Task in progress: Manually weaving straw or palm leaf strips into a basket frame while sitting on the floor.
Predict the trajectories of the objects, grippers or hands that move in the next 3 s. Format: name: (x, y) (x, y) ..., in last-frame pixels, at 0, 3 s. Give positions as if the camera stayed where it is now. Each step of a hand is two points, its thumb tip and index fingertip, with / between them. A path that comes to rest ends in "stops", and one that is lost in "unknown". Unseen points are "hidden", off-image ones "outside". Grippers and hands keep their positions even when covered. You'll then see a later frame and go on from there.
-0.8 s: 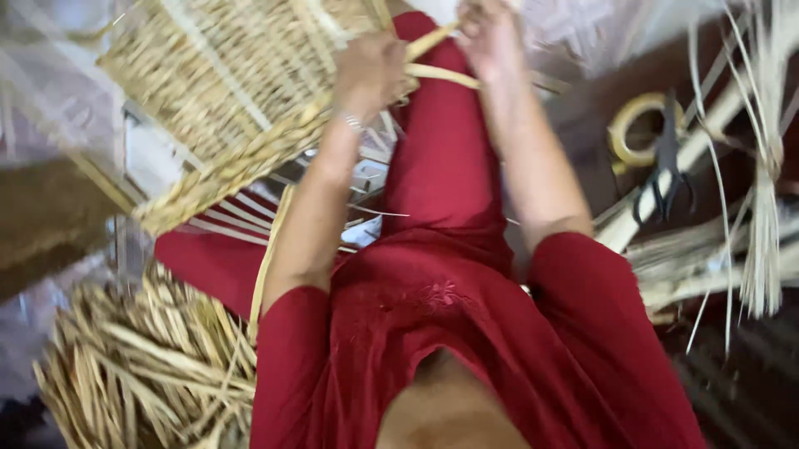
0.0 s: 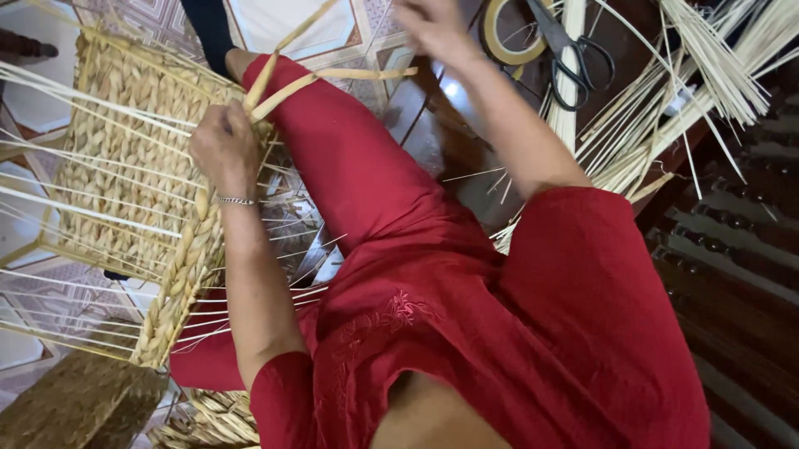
partly woven basket: (137, 187) (135, 153)
left hand: (234, 101)/(234, 117) (205, 94)/(203, 100)
right hand: (393, 14)/(392, 14) (629, 32)/(628, 52)

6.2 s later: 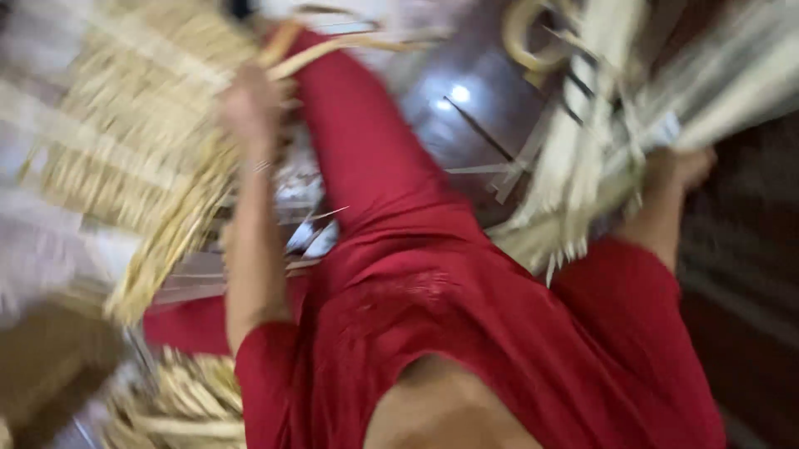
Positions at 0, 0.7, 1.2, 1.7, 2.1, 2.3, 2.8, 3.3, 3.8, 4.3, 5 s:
partly woven basket: (144, 137) (151, 136) (142, 134) (146, 141) (155, 143) (160, 153) (203, 176) stops
short tied bundle of pale reeds: (597, 137) (597, 137) (597, 137) (638, 128) (573, 60) (498, 55) (398, 83) (386, 85) (375, 81) (365, 76) (375, 69)
long bundle of pale reeds: (668, 137) (675, 167) (676, 207) stops
left hand: (277, 69)/(267, 80) (236, 71)/(236, 72) (223, 68)/(226, 71) (241, 72)/(241, 72) (265, 73)/(250, 61) (294, 67)/(282, 52) (363, 71)/(360, 68) (360, 85)/(361, 82) (352, 84)/(355, 81) (288, 91)/(271, 87) (285, 74)/(292, 65)
right hand: (654, 149)/(676, 153) (706, 109)/(700, 101) (603, 69)/(620, 68) (625, 84)/(649, 76) (567, 92)/(586, 77) (527, 112)/(544, 99) (475, 135)/(488, 113) (469, 125)/(474, 119) (462, 122)/(470, 117) (465, 120)/(471, 111) (467, 119)/(473, 110)

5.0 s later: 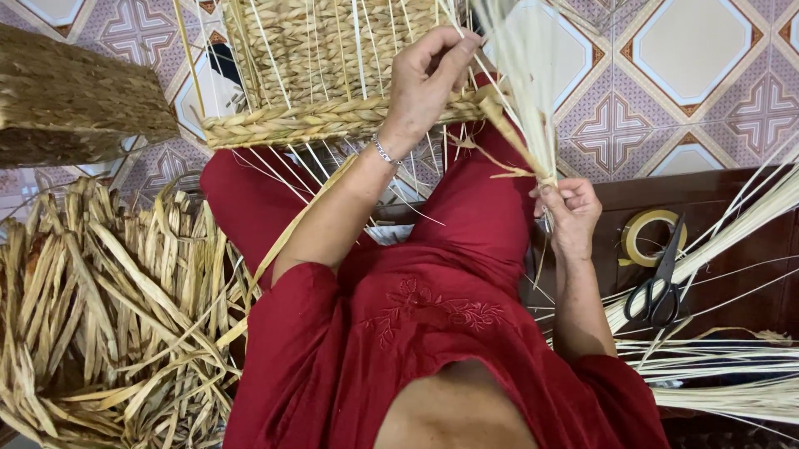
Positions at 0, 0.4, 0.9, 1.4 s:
short tied bundle of pale reeds: (527, 100) (553, 114) (680, 164) (773, 222)
single thin pale reed: (474, 52) (477, 73) (419, 49) (359, 25)
left hand: (468, 47)/(476, 45) (396, 27)/(392, 18) outside (306, 5)/(311, 12)
right hand: (546, 189)/(555, 185) (559, 180)/(571, 178) (659, 206)/(667, 214) (737, 261)/(751, 272)

